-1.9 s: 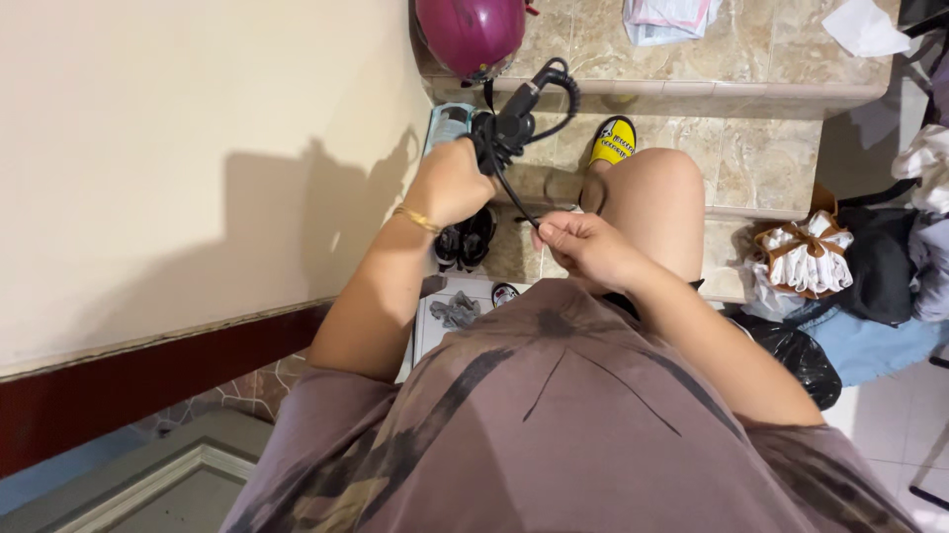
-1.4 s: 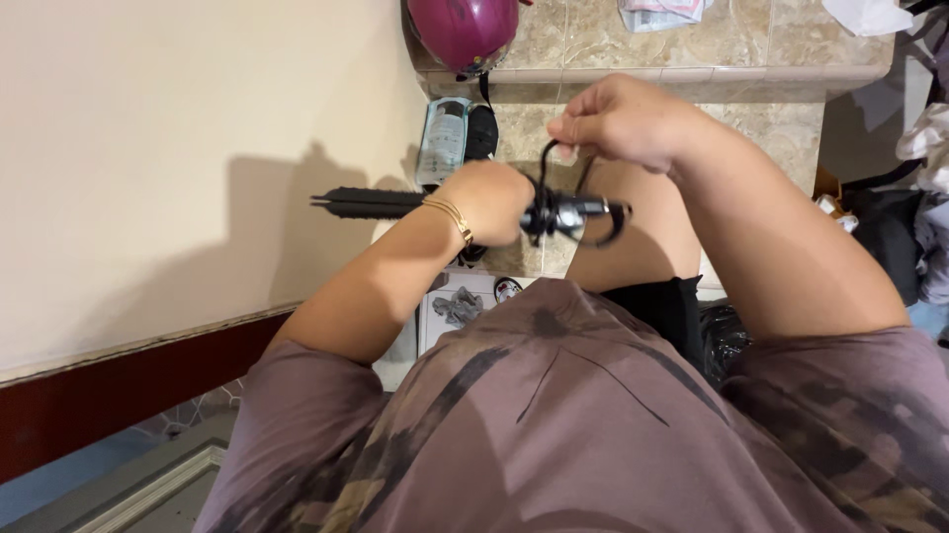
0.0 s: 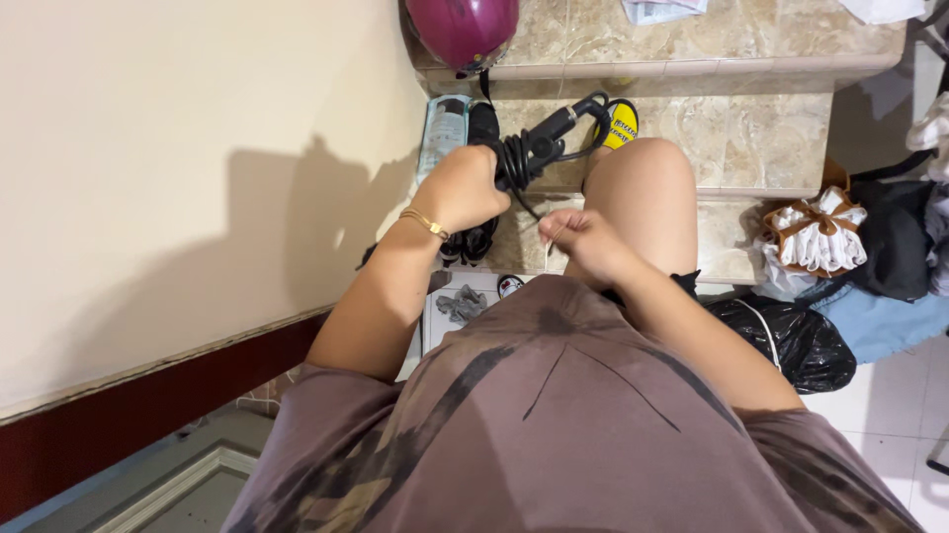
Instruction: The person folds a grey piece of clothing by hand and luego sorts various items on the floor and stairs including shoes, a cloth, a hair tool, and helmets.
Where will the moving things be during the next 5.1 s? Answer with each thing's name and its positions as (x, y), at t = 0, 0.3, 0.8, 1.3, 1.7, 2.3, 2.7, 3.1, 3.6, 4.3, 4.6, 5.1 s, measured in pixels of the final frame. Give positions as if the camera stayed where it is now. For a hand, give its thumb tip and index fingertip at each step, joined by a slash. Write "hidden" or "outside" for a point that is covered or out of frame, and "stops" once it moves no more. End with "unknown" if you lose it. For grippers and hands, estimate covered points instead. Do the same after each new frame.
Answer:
black corded hair styling tool: (501, 166) (514, 191) (441, 206) (508, 148) (532, 214) (485, 140) (512, 175) (513, 202) (525, 199) (528, 180) (521, 189) (499, 172)
left hand: (499, 191)/(488, 181) (517, 231)/(505, 210) (504, 200)/(509, 192) (498, 180)/(495, 162) (517, 239)/(507, 214) (466, 161)/(472, 153) (513, 210)/(510, 188) (501, 235)/(502, 210) (540, 213)/(512, 214) (496, 174)/(526, 190) (484, 162)/(535, 175) (481, 142)/(509, 187)
right hand: (541, 226)/(540, 244) (570, 195)/(571, 200) (545, 179)/(559, 189) (540, 223)/(541, 236) (571, 187)/(575, 180) (536, 194)/(542, 207) (554, 198)/(551, 202) (570, 148)/(572, 142) (547, 148)/(574, 152) (549, 233)/(551, 229) (596, 204)/(592, 196) (558, 188)/(534, 163)

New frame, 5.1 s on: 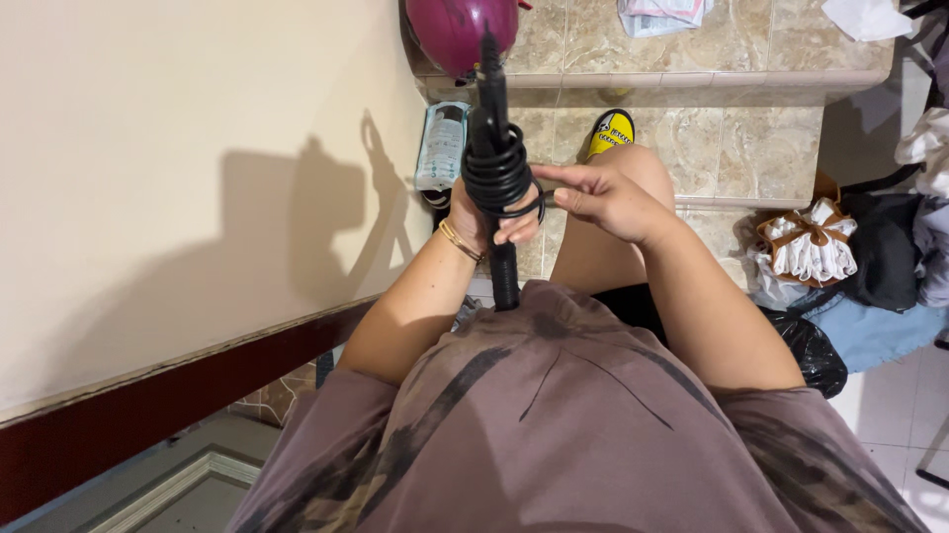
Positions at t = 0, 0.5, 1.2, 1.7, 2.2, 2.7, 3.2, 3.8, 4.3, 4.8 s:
black corded hair styling tool: (497, 181) (486, 192) (505, 181) (499, 182) (506, 194) (607, 303) (518, 187) (525, 177) (512, 177) (519, 183)
left hand: (479, 151)/(506, 196) (472, 174)/(499, 209) (530, 211)/(528, 205) (493, 224)/(512, 206) (469, 236)/(511, 236) (550, 315)/(562, 328) (529, 205)/(532, 209) (531, 200)/(521, 157) (515, 199)/(499, 163) (519, 214)/(506, 176)
right hand: (555, 197)/(531, 173) (539, 196)/(535, 214) (553, 194)/(563, 220) (548, 189)/(547, 201) (581, 199)/(578, 207) (565, 212)/(567, 202) (547, 202)/(542, 197) (550, 183)/(550, 176) (519, 211)/(538, 206) (524, 225)/(543, 215)

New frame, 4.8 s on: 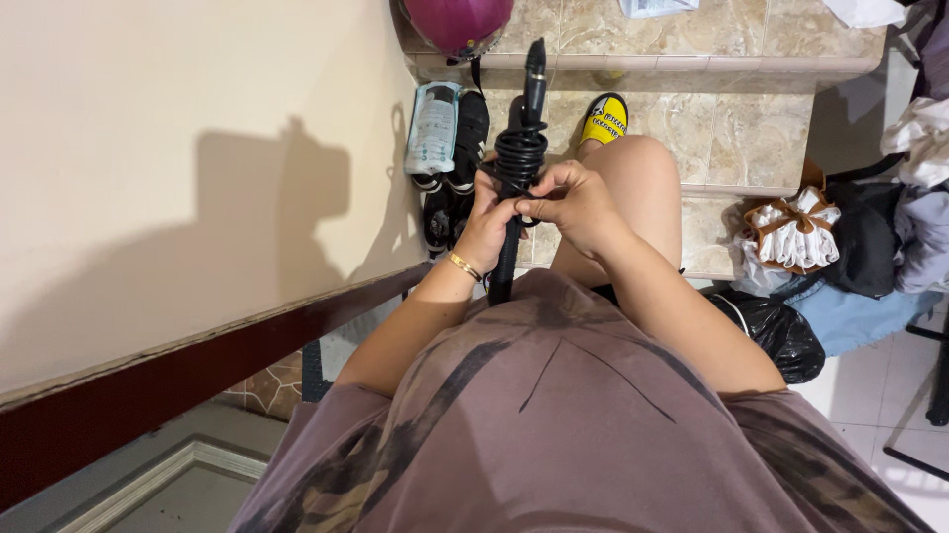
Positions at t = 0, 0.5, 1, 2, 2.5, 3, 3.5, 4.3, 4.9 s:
black corded hair styling tool: (517, 166) (499, 173) (443, 159) (372, 152) (401, 144) (415, 129) (423, 125) (421, 141) (427, 142)
left hand: (517, 198)/(503, 158) (504, 197)/(496, 168) (446, 199)/(460, 166) (382, 194)/(382, 139) (410, 183)/(373, 108) (436, 162)/(372, 105) (438, 162)/(404, 138) (431, 163)/(416, 142) (437, 157)/(420, 139)
right hand: (522, 209)/(542, 199) (509, 220)/(531, 182) (514, 211)/(509, 192) (509, 225)/(513, 244) (515, 199)/(519, 183) (488, 184)/(489, 169) (536, 81)/(534, 74) outside outside

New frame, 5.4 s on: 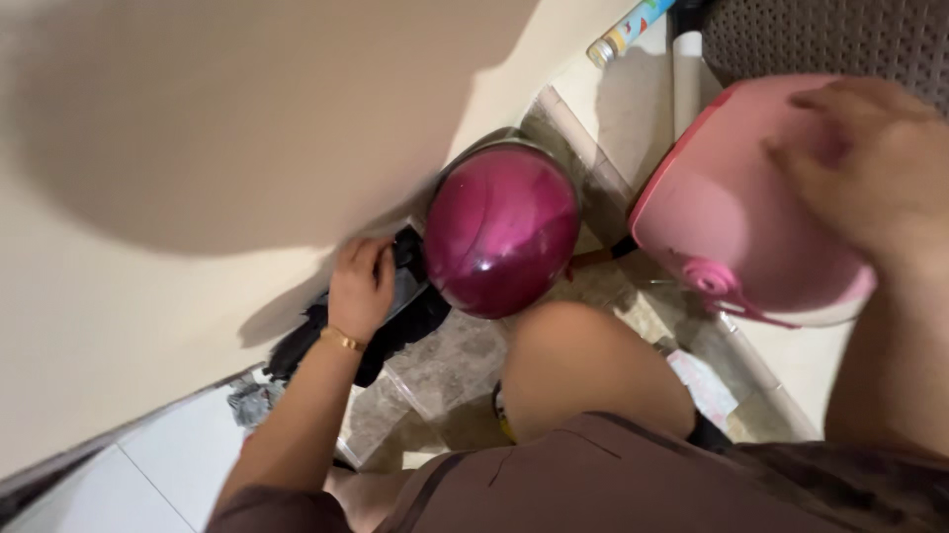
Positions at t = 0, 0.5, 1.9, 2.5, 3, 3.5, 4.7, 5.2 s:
light pink helmet: (764, 200) (807, 198) (654, 202) (600, 177) (598, 163) (615, 146) (613, 209) (592, 211)
left hand: (390, 251)/(391, 236) (700, 169)/(665, 128) (476, 305)/(486, 247) (490, 281)/(444, 265) (440, 276)/(422, 264) (457, 254)/(433, 233) (457, 264)/(448, 238) (442, 270)/(447, 245)
right hand: (781, 151)/(811, 117) outside (806, 105)/(727, 111) (698, 57)/(635, 80) (700, 73)/(647, 77) (706, 82)/(663, 91) (700, 146)/(676, 134) (665, 160)/(652, 161)

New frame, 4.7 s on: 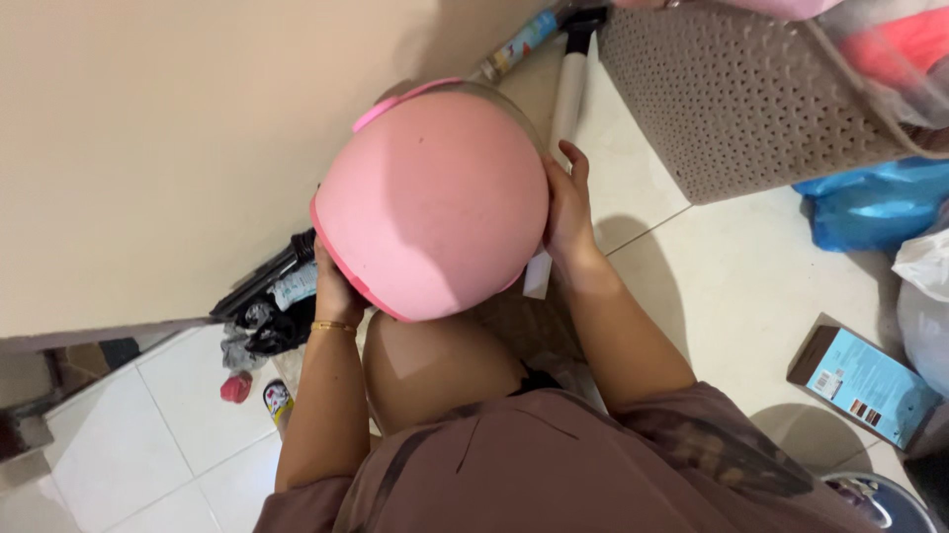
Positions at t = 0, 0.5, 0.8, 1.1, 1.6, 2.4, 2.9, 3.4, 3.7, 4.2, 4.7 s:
light pink helmet: (433, 204) (427, 206) (462, 181) (512, 139) (469, 143) (404, 160) (448, 144) stops
glossy magenta helmet: hidden hidden (342, 240) (365, 232) (394, 247) (440, 279) stops
white tube with black handle: (565, 126) (565, 126) (565, 126) (565, 126) (565, 126) (565, 126) (565, 126) (565, 126) (565, 126) (571, 170) (615, 156)
left hand: (316, 239)/(337, 219) (310, 243)/(340, 226) (328, 235)/(338, 225) (342, 238)/(342, 240) (385, 257)/(393, 265) (378, 270)/(365, 268) (390, 246)/(353, 191) (418, 256)/(375, 197) (421, 261)/(377, 200) (450, 261)/(417, 204) (452, 255)/(434, 205)
right hand: (551, 160)/(542, 148) (532, 171)/(531, 172) (565, 201)/(560, 204) (612, 165)/(600, 181) (618, 158)/(600, 171) (559, 68)/(571, 93) (566, 77)/(570, 102) (595, 124)/(594, 136) (587, 160)/(594, 159) (544, 191)/(577, 170) (594, 218)/(616, 188)

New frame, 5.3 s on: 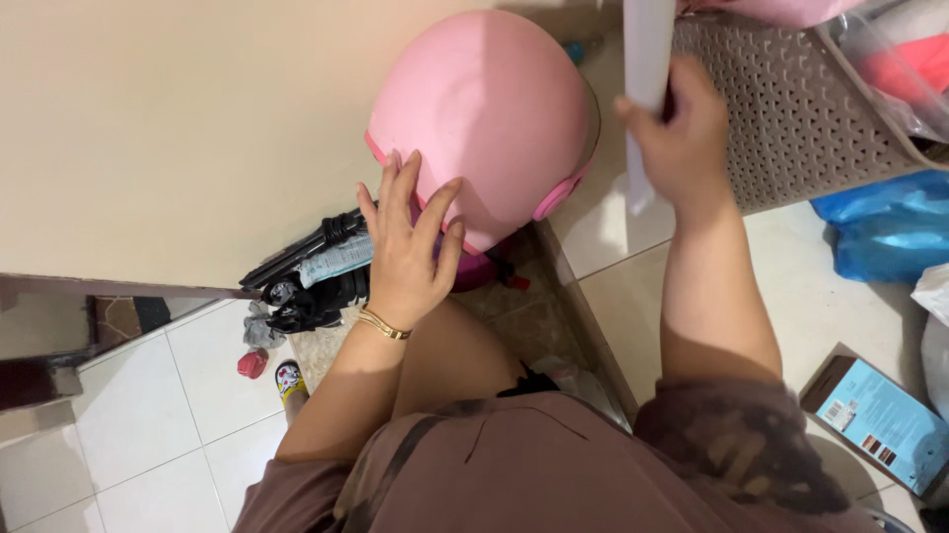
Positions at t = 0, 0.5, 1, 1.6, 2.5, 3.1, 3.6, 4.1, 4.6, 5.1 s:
white tube with black handle: (647, 59) outside (529, 5) stops
slim blue printed bottle: (574, 52) hidden hidden hidden hidden hidden hidden hidden hidden (618, 31)
left hand: (457, 227)/(456, 184) (444, 229)/(454, 184) (442, 225)/(447, 181) (440, 225)/(445, 182) (415, 223)/(387, 169) (365, 117)/(406, 112) (416, 98)/(442, 104) (431, 80)/(457, 90) (393, 85)/(428, 97) (368, 159)/(381, 136)
right hand: (622, 108)/(638, 80) (544, 23)/outside (548, 29)/(549, 13) (584, 20)/(598, 22) (579, 41)/(593, 41) (585, 45)/(598, 44) (591, 54)/(602, 51) (592, 58)/(601, 56) (588, 21)/(593, 18) (627, 43)/(654, 25)

